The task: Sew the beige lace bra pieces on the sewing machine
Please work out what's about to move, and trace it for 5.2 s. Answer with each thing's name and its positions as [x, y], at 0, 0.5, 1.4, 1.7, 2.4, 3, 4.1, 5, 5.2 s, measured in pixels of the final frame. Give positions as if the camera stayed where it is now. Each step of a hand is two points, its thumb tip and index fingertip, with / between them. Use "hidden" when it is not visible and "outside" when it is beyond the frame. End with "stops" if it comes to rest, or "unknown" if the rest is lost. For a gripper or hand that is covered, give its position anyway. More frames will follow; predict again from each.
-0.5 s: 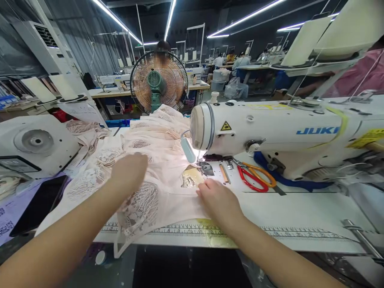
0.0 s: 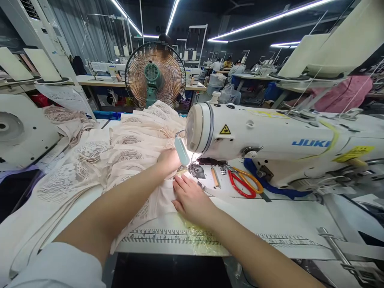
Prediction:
beige lace bra piece: [147, 200] [135, 190] [141, 184] [137, 183] [137, 181] [140, 179] [137, 169] [143, 177] [143, 174]
left hand: [181, 158]/[179, 160] [185, 195]/[189, 181] [191, 190]/[189, 177] [191, 189]/[187, 178] [189, 185]/[184, 176] [187, 191]/[191, 191] [183, 167]/[185, 167] [124, 169]/[112, 149] [119, 164]/[115, 145]
right hand: [172, 201]/[172, 184] [179, 205]/[172, 190] [193, 212]/[188, 196] [194, 210]/[189, 196] [196, 205]/[192, 194] [196, 203]/[190, 191] [197, 203]/[190, 195] [193, 212]/[189, 205] [193, 212]/[189, 205]

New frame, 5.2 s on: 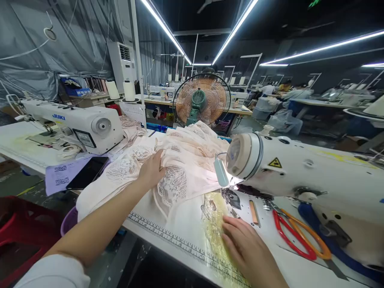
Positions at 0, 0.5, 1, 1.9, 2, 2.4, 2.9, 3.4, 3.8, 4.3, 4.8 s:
beige lace bra piece: [179, 181] [194, 148] [195, 151] [189, 152] stops
beige lace bra piece: [120, 170] [120, 170] [120, 170] [123, 173] [122, 172] [118, 171] [176, 224] [173, 206] [176, 192] [177, 195] [179, 196]
left hand: [163, 166]/[164, 150] [188, 133]/[185, 120] [189, 155]/[187, 144] [120, 165]/[116, 163] [120, 166]/[116, 164] [113, 156]/[103, 159] [156, 200]/[154, 193] [148, 201]/[144, 186] [184, 230]/[195, 225] [207, 214]/[209, 203] [210, 210]/[208, 202]
right hand: [224, 235]/[221, 227] [226, 230]/[221, 224] [226, 232]/[221, 225] [225, 238]/[222, 228] [225, 238]/[222, 228] [225, 236]/[222, 227] [183, 265]/[176, 254] [217, 210]/[207, 207] [202, 198]/[204, 193] [236, 246]/[236, 217] [232, 246]/[226, 242]

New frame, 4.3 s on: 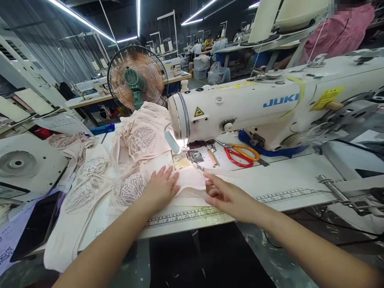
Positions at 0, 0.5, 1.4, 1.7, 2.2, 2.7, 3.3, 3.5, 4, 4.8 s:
beige lace bra piece: [147, 188] [148, 188] [149, 179] [147, 177] [146, 178] [146, 178] [148, 177] stops
left hand: [179, 186]/[179, 176] [179, 182]/[178, 176] [195, 177]/[186, 163] [195, 173]/[188, 164] [193, 172]/[188, 164] [190, 174]/[187, 165] [182, 180]/[184, 184] [181, 180]/[189, 178] [173, 176]/[186, 174] [173, 167]/[178, 166]
right hand: [206, 196]/[199, 174] [202, 198]/[198, 198] [203, 193]/[198, 185] [199, 194]/[193, 185] [200, 198]/[193, 189] [198, 198]/[191, 187] [197, 197]/[188, 187] [200, 208]/[191, 195] [201, 207]/[193, 197] [199, 209]/[192, 204]

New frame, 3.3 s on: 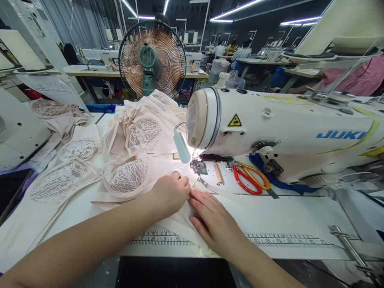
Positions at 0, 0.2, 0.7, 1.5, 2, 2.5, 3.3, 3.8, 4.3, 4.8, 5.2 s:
beige lace bra piece: [143, 179] [143, 179] [140, 176] [142, 176] [139, 190] [118, 225] [139, 199] [129, 189] [135, 192] stops
left hand: [180, 191]/[181, 195] [179, 190]/[188, 189] [170, 182]/[185, 183] [173, 172]/[178, 172] [119, 201]/[135, 181] [119, 162]/[111, 171] [180, 152]/[176, 155] [181, 193]/[185, 178] [193, 189]/[189, 178] [194, 186]/[189, 175] [193, 185]/[190, 174]
right hand: [195, 217]/[185, 201] [196, 232]/[187, 212] [196, 231]/[189, 215] [194, 232]/[187, 224] [204, 233]/[194, 234] [214, 218]/[206, 222] [168, 216]/[166, 195] [183, 210]/[177, 190] [195, 217]/[189, 197] [196, 214]/[191, 194] [198, 212]/[192, 196]

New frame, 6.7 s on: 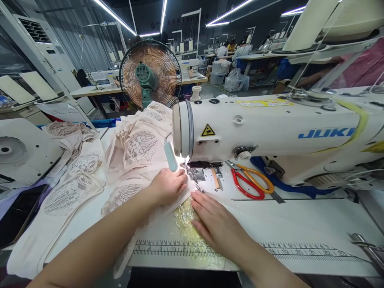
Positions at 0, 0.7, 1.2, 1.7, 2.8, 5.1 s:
beige lace bra piece: [132, 196] [133, 189] [133, 183] hidden [143, 174] [137, 177]
beige lace bra piece: [65, 196] [65, 196] [65, 196] [65, 196] [65, 196] [150, 242]
left hand: [185, 184]/[183, 184] [179, 190]/[189, 189] [178, 180]/[188, 180] unknown
right hand: [195, 219]/[188, 203] [195, 216]/[189, 202] [196, 215]/[189, 201] [196, 215]/[190, 202] [192, 221]/[189, 207] outside/[151, 285]

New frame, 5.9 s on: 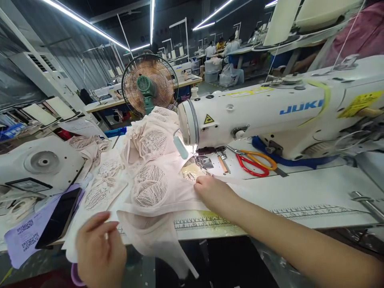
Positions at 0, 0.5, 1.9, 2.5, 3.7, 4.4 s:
beige lace bra piece: [159, 200] [155, 191] [154, 188] [154, 190] [155, 191] [158, 191]
right hand: [205, 190]/[199, 196] [203, 207]/[195, 194] [208, 205]/[202, 194] [204, 202]/[197, 188] [207, 200]/[200, 192] [164, 264]/[164, 230]

